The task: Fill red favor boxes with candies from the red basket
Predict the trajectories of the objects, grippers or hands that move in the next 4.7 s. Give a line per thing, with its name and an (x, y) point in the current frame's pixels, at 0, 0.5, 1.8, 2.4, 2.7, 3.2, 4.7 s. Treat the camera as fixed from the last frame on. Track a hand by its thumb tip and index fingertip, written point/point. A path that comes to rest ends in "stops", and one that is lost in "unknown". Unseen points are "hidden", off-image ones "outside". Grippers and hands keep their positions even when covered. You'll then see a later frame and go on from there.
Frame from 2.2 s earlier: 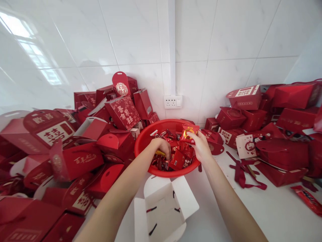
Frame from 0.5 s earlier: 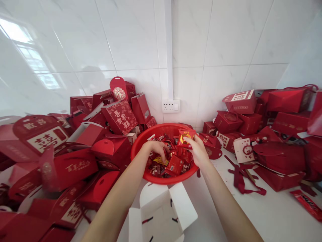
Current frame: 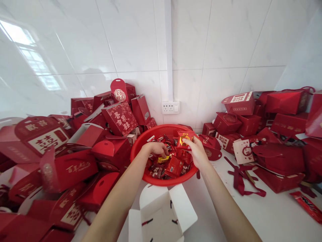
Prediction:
red snack packet with gold emblem: (185, 139) (185, 140) (177, 150) (189, 145) (180, 154) (186, 154) (186, 160)
yellow wrapped candy: (163, 159) (164, 161) (156, 160) (145, 156) (144, 160) (130, 163) (130, 168)
small red and gold wrapped candy: hidden hidden hidden hidden (170, 149) (167, 152) (164, 159)
left hand: (165, 159)/(168, 157) (165, 163)/(169, 159) (165, 152)/(169, 148) (159, 150)/(163, 140) (160, 151)/(163, 142) (151, 148)/(149, 145) (167, 164)/(155, 151)
right hand: (182, 138)/(183, 135) (182, 138)/(183, 135) (172, 148)/(172, 143) (184, 141)/(182, 131) (170, 148)/(168, 146) (175, 147)/(176, 151) (171, 155)/(175, 159)

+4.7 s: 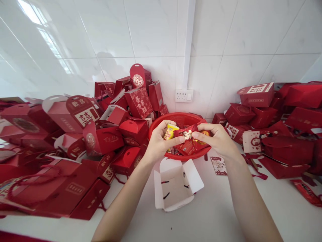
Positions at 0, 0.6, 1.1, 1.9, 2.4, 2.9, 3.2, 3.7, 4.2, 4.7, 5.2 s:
red snack packet with gold emblem: (202, 138) (203, 138) (201, 138) (189, 157) (205, 145) (206, 146) (192, 150) (187, 145) (182, 139) (193, 136) (193, 142)
yellow wrapped candy: (170, 132) (173, 133) (172, 132) (163, 142) (172, 169) (176, 203) stops
small red and gold wrapped candy: (187, 134) (188, 136) (186, 134) (173, 192) stops
left hand: (188, 138)/(175, 129) (189, 141)/(178, 130) (187, 140)/(177, 128) (171, 138)/(174, 139) (177, 164)/(185, 164) unknown
right hand: (191, 132)/(192, 137) (191, 133)/(200, 141) (189, 132)/(201, 141) (179, 166)/(181, 170) (193, 148)/(190, 149) (195, 150)/(190, 149) (195, 153)/(179, 139) (184, 147)/(181, 126) (184, 146)/(183, 133) (199, 130)/(200, 122) (195, 131)/(196, 122)

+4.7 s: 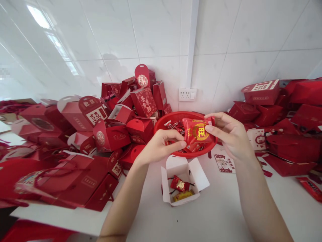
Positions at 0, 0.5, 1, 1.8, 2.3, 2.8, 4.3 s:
red snack packet with gold emblem: (198, 132) (198, 138) (200, 139) (193, 140) (194, 139) (193, 138) (199, 145)
left hand: (188, 143)/(184, 148) (189, 142)/(189, 133) (192, 145)/(189, 140) (191, 138)/(186, 124) (191, 139)/(186, 120) (192, 135)/(188, 143) (197, 142)/(193, 149)
right hand: (204, 127)/(205, 119) (200, 128)/(201, 120) (199, 125)/(203, 124) (196, 130)/(197, 133) (200, 125)/(201, 133) (198, 125)/(200, 134) (197, 129)/(197, 131)

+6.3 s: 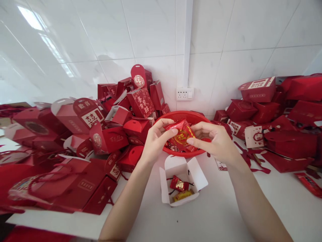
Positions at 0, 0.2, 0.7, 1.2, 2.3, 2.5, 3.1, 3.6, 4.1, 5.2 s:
red favor box with white interior: (181, 183) (181, 183) (181, 183) (181, 183) (181, 183) (180, 186) (181, 191) (182, 189) stops
red snack packet with gold emblem: (181, 135) (182, 138) (181, 167) (179, 187) (178, 188) (178, 188) hidden hidden hidden hidden
left hand: (179, 129)/(175, 124) (180, 130)/(180, 128) (174, 148)/(175, 144) (171, 150)/(172, 146) (169, 156)/(174, 150) (167, 159)/(166, 162) (174, 184)/(180, 174) (182, 221)/(181, 185) (180, 211)/(180, 188) (177, 187)/(174, 168)
right hand: (186, 139)/(187, 135) (186, 143)/(187, 140) (188, 166)/(175, 155) (185, 175)/(182, 184) (191, 170)/(188, 173) (198, 169)/(202, 169) (191, 191)/(182, 178) (192, 191)/(183, 180) (193, 190)/(184, 182) (190, 193)/(185, 168)

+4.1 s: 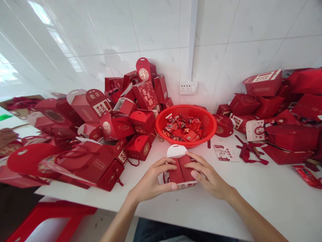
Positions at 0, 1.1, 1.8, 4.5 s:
left hand: (179, 188)/(180, 170) (177, 170)/(175, 154) (172, 169)/(172, 162) unknown
right hand: (191, 173)/(183, 167) (188, 174)/(185, 154) (193, 172)/(189, 160) (208, 158)/(205, 153)

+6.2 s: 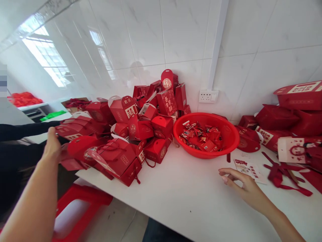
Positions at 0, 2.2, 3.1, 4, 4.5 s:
dark red favor box with rounded flaps: (248, 139) (248, 139) (248, 136) (206, 177) (194, 175)
right hand: (222, 176)/(218, 174) (221, 177)/(217, 177) (258, 135)/(259, 134) (212, 180)/(209, 188) (197, 196)/(204, 198)

